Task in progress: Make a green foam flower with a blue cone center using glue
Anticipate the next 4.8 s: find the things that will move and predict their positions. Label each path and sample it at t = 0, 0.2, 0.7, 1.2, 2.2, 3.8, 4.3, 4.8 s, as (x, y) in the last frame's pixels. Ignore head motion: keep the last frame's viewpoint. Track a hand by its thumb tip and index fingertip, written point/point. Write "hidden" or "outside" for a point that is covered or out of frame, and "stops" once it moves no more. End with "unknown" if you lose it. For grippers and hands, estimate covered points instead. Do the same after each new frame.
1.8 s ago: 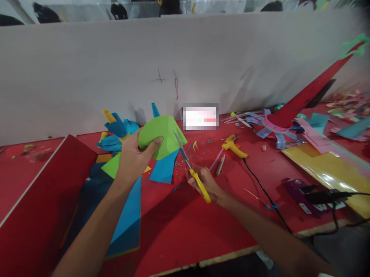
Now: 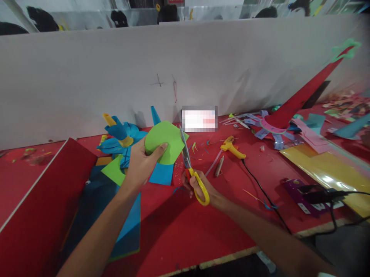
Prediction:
green foam flower cutout: (166, 142) (167, 143) (172, 146) (157, 136) (155, 137) (159, 143) (164, 146) (165, 146)
left hand: (169, 146)/(164, 138) (169, 144)/(165, 137) (173, 147)/(170, 142) (154, 137)/(147, 132) (151, 136)/(144, 133) (155, 141)/(151, 140) (162, 145)/(157, 145) (163, 145)/(156, 145)
right hand: (192, 178)/(189, 187) (192, 178)/(189, 188) (187, 184)/(185, 195) (189, 177)/(186, 185) (185, 184)/(189, 188) (186, 183)/(182, 183) (190, 182)/(187, 185) (190, 182)/(187, 187)

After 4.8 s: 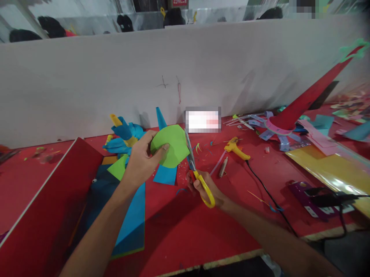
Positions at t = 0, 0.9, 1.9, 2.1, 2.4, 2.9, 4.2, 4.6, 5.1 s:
green foam flower cutout: (171, 145) (177, 148) (180, 150) (180, 151) (181, 151) (168, 151) (155, 144) stops
yellow and red handled scissors: (196, 174) (198, 173) (199, 174) (199, 174) (199, 173) (196, 175) (191, 180) stops
left hand: (169, 144)/(162, 145) (177, 149)/(170, 149) (180, 153)/(174, 145) (181, 153)/(175, 146) (182, 152)/(175, 147) (164, 140)/(158, 147) (153, 136)/(149, 130) stops
right hand: (194, 182)/(191, 186) (198, 181)/(193, 189) (201, 180)/(191, 192) (200, 179)/(192, 191) (199, 180)/(194, 190) (197, 182)/(188, 189) (189, 190)/(190, 191) (187, 189)/(191, 190) (191, 190)/(193, 192)

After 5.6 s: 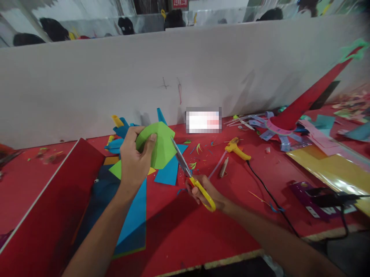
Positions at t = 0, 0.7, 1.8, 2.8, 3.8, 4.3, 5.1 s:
green foam flower cutout: (158, 144) (162, 147) (168, 149) (175, 150) (172, 152) (176, 152) (174, 153)
left hand: (155, 134)/(150, 136) (160, 138)/(155, 137) (165, 139)/(160, 143) (170, 142)/(164, 148) (168, 143)/(162, 147) (172, 145)/(165, 151) (171, 146)/(163, 152)
right hand: (192, 190)/(192, 192) (191, 188)/(184, 190) (196, 186)/(190, 191) (197, 183)/(191, 192) (194, 184)/(187, 188) (198, 183)/(192, 188) (195, 184)/(189, 187)

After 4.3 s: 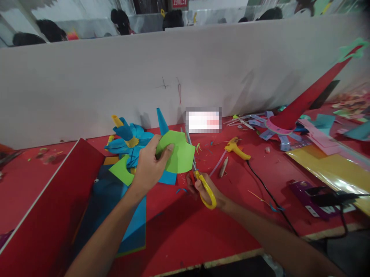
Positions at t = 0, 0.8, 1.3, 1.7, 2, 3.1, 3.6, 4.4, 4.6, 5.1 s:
green foam flower cutout: (176, 152) (174, 153) (180, 153) (181, 154) (182, 154) hidden (158, 147) (150, 139) (129, 133) (176, 151)
yellow and red handled scissors: (197, 174) (194, 175) (197, 174) (197, 174) (197, 174) (192, 176) (190, 178) (192, 172) (178, 177) (177, 189)
right hand: (198, 183)/(192, 187) (195, 183)/(190, 187) (198, 182)/(192, 188) (198, 181)/(191, 189) (198, 182)/(192, 190) (195, 183)/(189, 191) (189, 188)/(190, 190) (182, 184)/(188, 177) (183, 187)/(182, 175) (190, 172)/(188, 167)

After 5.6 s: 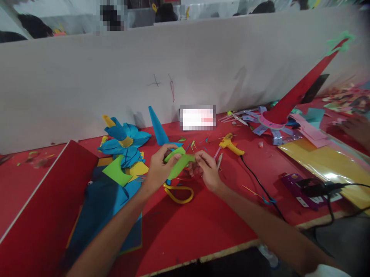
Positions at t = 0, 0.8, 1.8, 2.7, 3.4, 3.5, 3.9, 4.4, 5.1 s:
green foam flower cutout: (179, 162) (184, 158) (192, 149) (192, 152) (180, 167) (180, 166) (181, 166) (185, 150) (185, 150)
left hand: (180, 153)/(178, 151) (174, 151)/(175, 144) (179, 160)/(180, 164) (180, 160)/(177, 166) (190, 165)/(180, 173) (190, 165)/(180, 173) (183, 163)/(176, 170) (161, 145)/(157, 151) (159, 144)/(154, 155)
right hand: (195, 155)/(195, 161) (200, 150)/(199, 154) (199, 153)/(202, 152) (185, 166)/(185, 164) (182, 175)/(181, 160) (183, 175)/(182, 160) (183, 173)/(183, 158) (203, 150)/(204, 155) (206, 148)/(211, 160)

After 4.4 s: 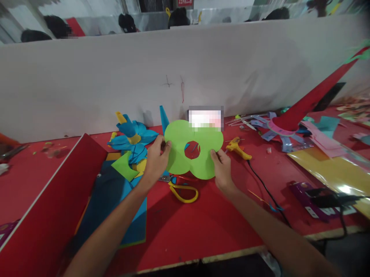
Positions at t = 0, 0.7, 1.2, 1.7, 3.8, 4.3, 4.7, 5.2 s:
green foam flower cutout: (193, 149) (193, 150) (193, 153) (163, 159) hidden (186, 158) (182, 158) (182, 156)
blue foam cone: (164, 121) (164, 121) (164, 121) (164, 121) (182, 143) (176, 140) (163, 125) (152, 127)
left hand: (170, 143)/(166, 149) (168, 142)/(163, 152) (174, 145)/(173, 147) (144, 158)/(145, 157) (184, 139)/(180, 140) (180, 134)/(174, 136) (167, 124)/(162, 118) (154, 135)/(159, 126)
right hand: (211, 151)/(211, 156) (214, 149)/(218, 162) (211, 151)/(215, 163) (190, 149)/(189, 147) unknown

